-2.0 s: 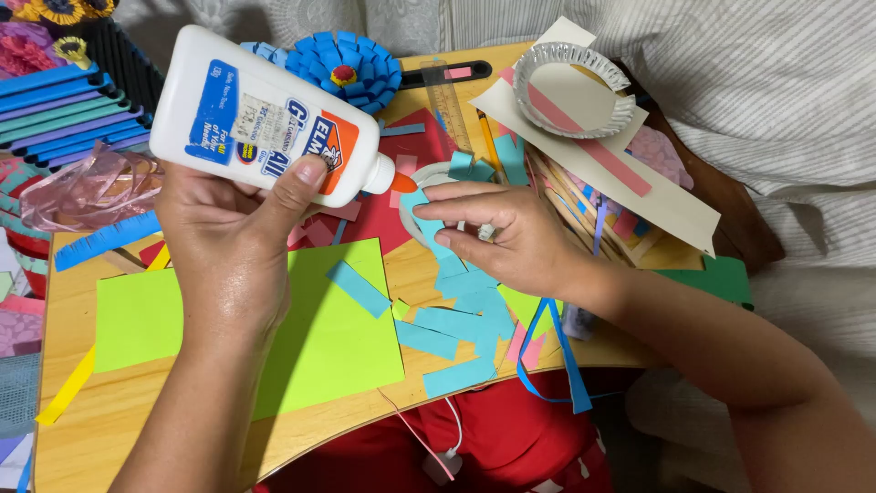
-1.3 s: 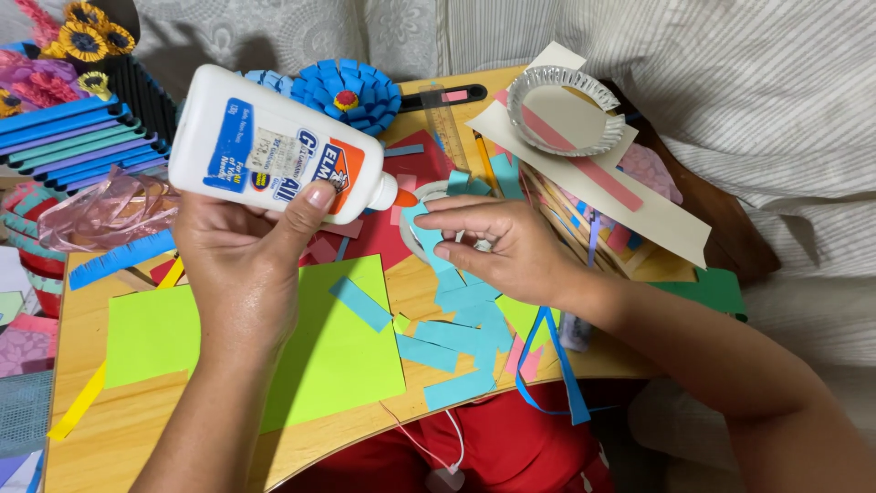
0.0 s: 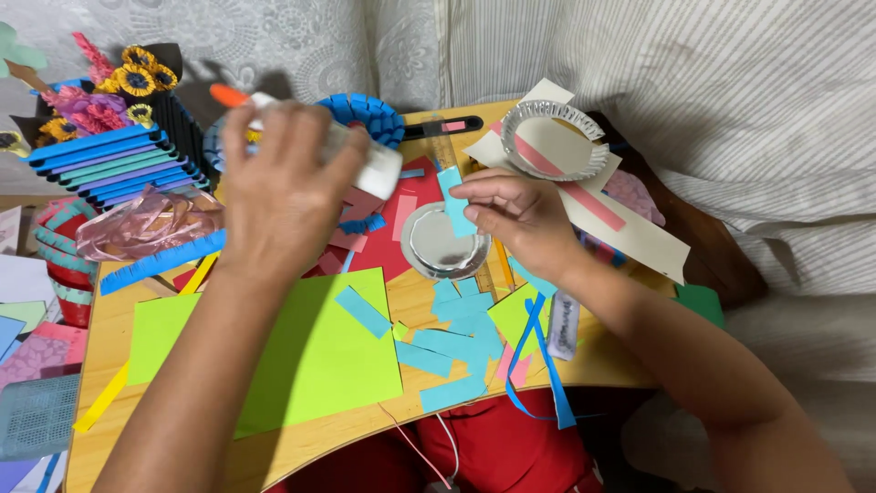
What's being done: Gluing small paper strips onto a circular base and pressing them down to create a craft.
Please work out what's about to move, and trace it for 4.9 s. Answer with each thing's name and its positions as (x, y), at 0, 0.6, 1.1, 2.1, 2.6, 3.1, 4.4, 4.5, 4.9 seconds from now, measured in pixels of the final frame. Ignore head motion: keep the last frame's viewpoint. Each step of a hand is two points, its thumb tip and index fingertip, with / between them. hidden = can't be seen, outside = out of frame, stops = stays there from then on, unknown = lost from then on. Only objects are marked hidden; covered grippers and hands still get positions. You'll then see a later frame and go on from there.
white glue bottle with orange tip: (335, 148) (376, 138) (378, 156) stops
small light blue paper strip: (456, 201) (463, 195) (458, 204) (428, 243) (431, 252) (431, 254) (428, 260) stops
left hand: (345, 148)/(356, 132) (387, 169)/(401, 163) (399, 195)/(420, 188) (427, 263)/(423, 264) (429, 268)/(425, 268) (429, 270)/(425, 274) (425, 266)/(421, 262) stops
right hand: (467, 212)/(454, 194) (483, 197)/(463, 184) (474, 211)/(459, 193) (446, 262)/(441, 249) (435, 264)/(437, 232) (437, 264)/(439, 246) (435, 262)/(438, 254) stops

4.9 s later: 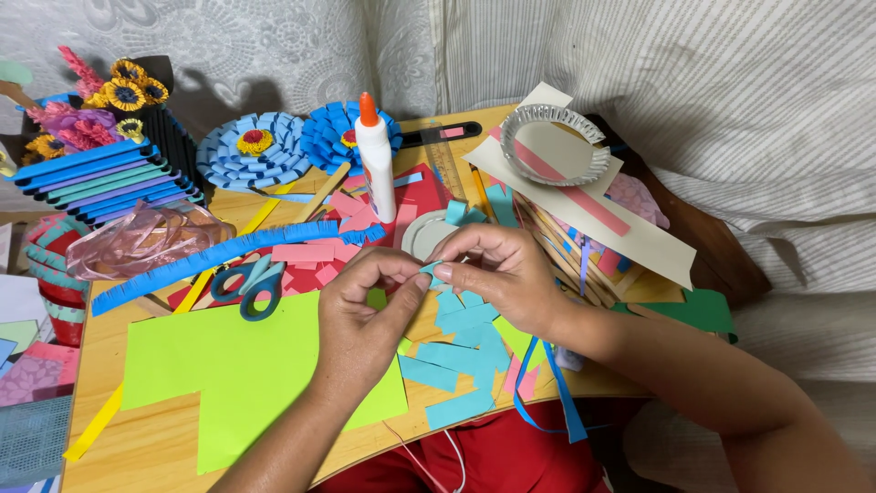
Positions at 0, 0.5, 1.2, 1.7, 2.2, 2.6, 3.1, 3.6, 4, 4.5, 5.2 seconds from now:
small light blue paper strip: (430, 271) (431, 272) (431, 272) (431, 276) (429, 266) (424, 290) (395, 272) (384, 261) (389, 267) (381, 263) (348, 248)
round silver foil base: (435, 238) (435, 238) (435, 238) (435, 238) (435, 238) (435, 238) (435, 238) (431, 289) (420, 307) (416, 298) (400, 327)
left hand: (427, 277)/(425, 276) (426, 278)/(424, 277) (423, 280)/(423, 280) (423, 281)/(421, 283) (396, 265)/(424, 249) (409, 285)/(415, 247) (389, 277)/(384, 240) (378, 263)/(377, 236) (390, 269)/(400, 245) (373, 263)/(380, 238) (340, 247)/(340, 217)
right hand: (440, 272)/(443, 265) (435, 275)/(441, 270) (436, 272)/(442, 270) (435, 281)/(439, 276) (438, 266)/(441, 253) (437, 295)/(433, 296) (486, 206)/(465, 186) (452, 235)/(421, 217) (451, 262)/(425, 225) (416, 250)/(411, 235) (419, 261)/(409, 245)

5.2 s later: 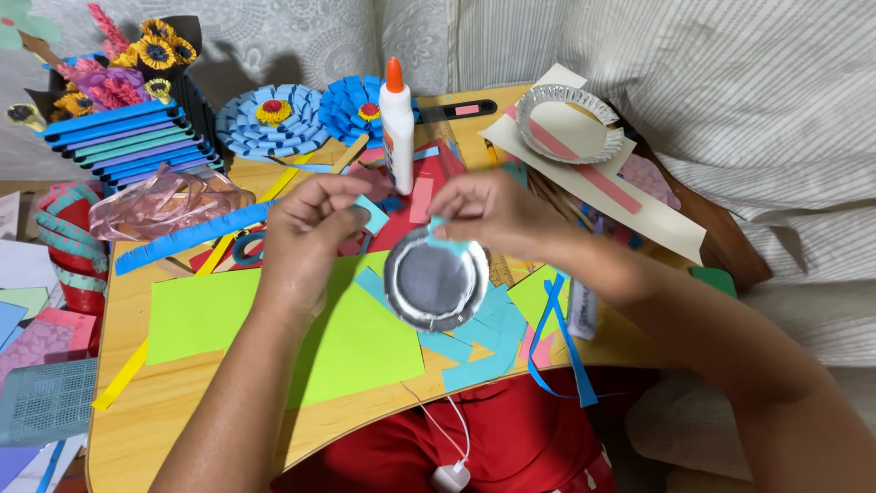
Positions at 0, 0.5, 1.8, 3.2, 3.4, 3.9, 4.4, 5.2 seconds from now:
small light blue paper strip: (371, 215) (408, 248) (408, 254) stops
left hand: (363, 214)/(365, 184) (407, 243)/(413, 225) (405, 260)/(419, 244) (400, 263)/(410, 242) (401, 267)/(411, 240) (403, 273)/(411, 238) stops
right hand: (440, 231)/(430, 215) (443, 303)/(446, 283) (452, 298)/(421, 277) (452, 300)/(420, 275) (454, 300)/(419, 277) (453, 299)/(417, 277) (459, 270)/(432, 264) (447, 288)/(417, 276)

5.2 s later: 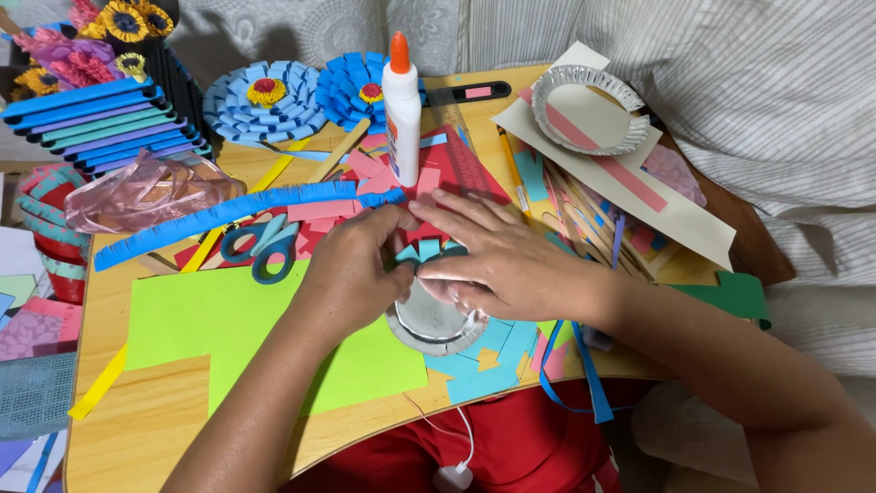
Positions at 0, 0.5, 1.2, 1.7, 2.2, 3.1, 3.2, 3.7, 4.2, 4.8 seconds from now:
round silver foil base: (437, 305) (438, 307) (436, 305) (436, 306) (436, 306) (435, 307) (436, 307) (437, 305) (437, 289) (423, 292)
left hand: (403, 276)/(414, 232) (404, 278)/(413, 228) (380, 251)/(393, 236) (373, 252)/(407, 238) (378, 258)/(407, 247) (371, 270)/(384, 269) (372, 274)/(386, 277) (378, 278)/(388, 282) (395, 264)/(404, 246) (396, 245)/(407, 232)
right hand: (453, 291)/(421, 277) (454, 286)/(422, 265) (449, 296)/(425, 262) (446, 298)/(423, 279) (444, 298)/(423, 282) (446, 296)/(424, 251) (445, 298)/(424, 238) (447, 299)/(433, 207) (456, 275)/(462, 161) (522, 267)/(452, 204)

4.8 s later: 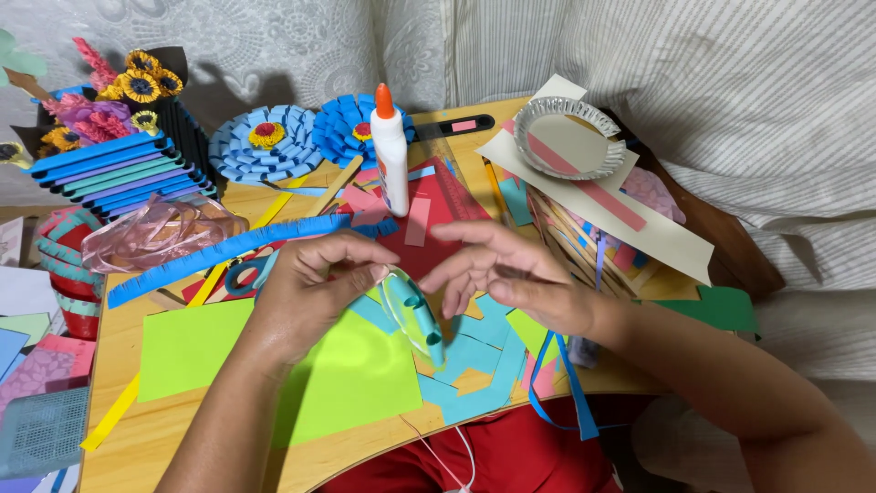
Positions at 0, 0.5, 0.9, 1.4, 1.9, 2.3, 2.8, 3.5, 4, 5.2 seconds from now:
small light blue paper strip: (396, 283) (396, 284) (393, 265) (406, 264) (415, 263) (411, 276) (406, 274) (402, 278) stops
round silver foil base: (412, 315) (412, 316) (420, 271) (457, 274) (442, 305) (435, 316) stops
left hand: (386, 272)/(395, 259) (388, 271)/(395, 263) (379, 253)/(387, 242) (399, 265)/(424, 265) (386, 301)/(392, 269) (394, 273)/(390, 265) (407, 288)/(398, 282) (398, 282)/(391, 281) stops
right hand: (498, 289)/(433, 232) (492, 307)/(431, 255) (489, 332)/(447, 254) (445, 294)/(454, 246) (448, 285)/(429, 214) (456, 288)/(435, 274) (444, 318)/(421, 302) (444, 317)/(422, 302) (445, 320)/(422, 303) (444, 322)/(410, 299)

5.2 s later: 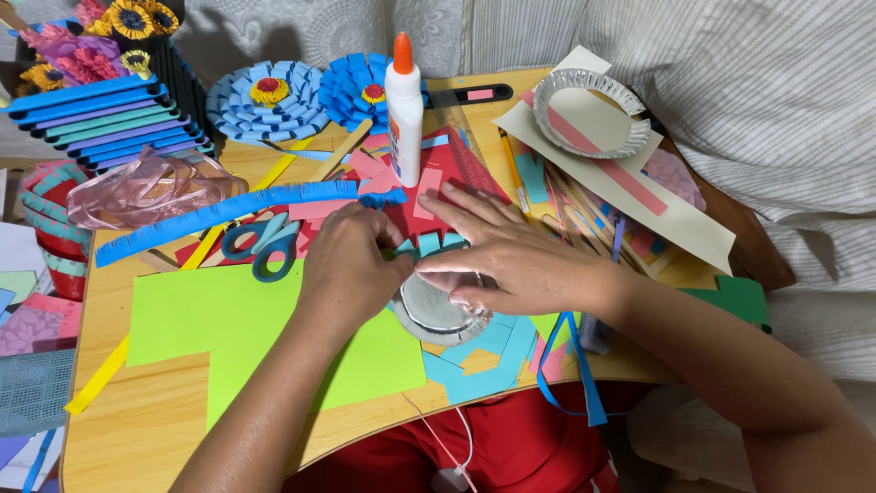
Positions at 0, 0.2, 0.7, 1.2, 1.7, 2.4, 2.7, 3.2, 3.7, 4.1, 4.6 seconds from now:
small light blue paper strip: (407, 249) (408, 250) (409, 255) (425, 253) (421, 254) (419, 255) (418, 256) (416, 256) stops
left hand: (404, 263)/(398, 257) (405, 265)/(399, 257) (391, 244)/(397, 249) (427, 249)/(418, 243) (417, 263)/(415, 252) (416, 264)/(414, 256) stops
right hand: (453, 301)/(418, 274) (455, 299)/(420, 273) (453, 298)/(424, 256) (448, 304)/(439, 280) stops

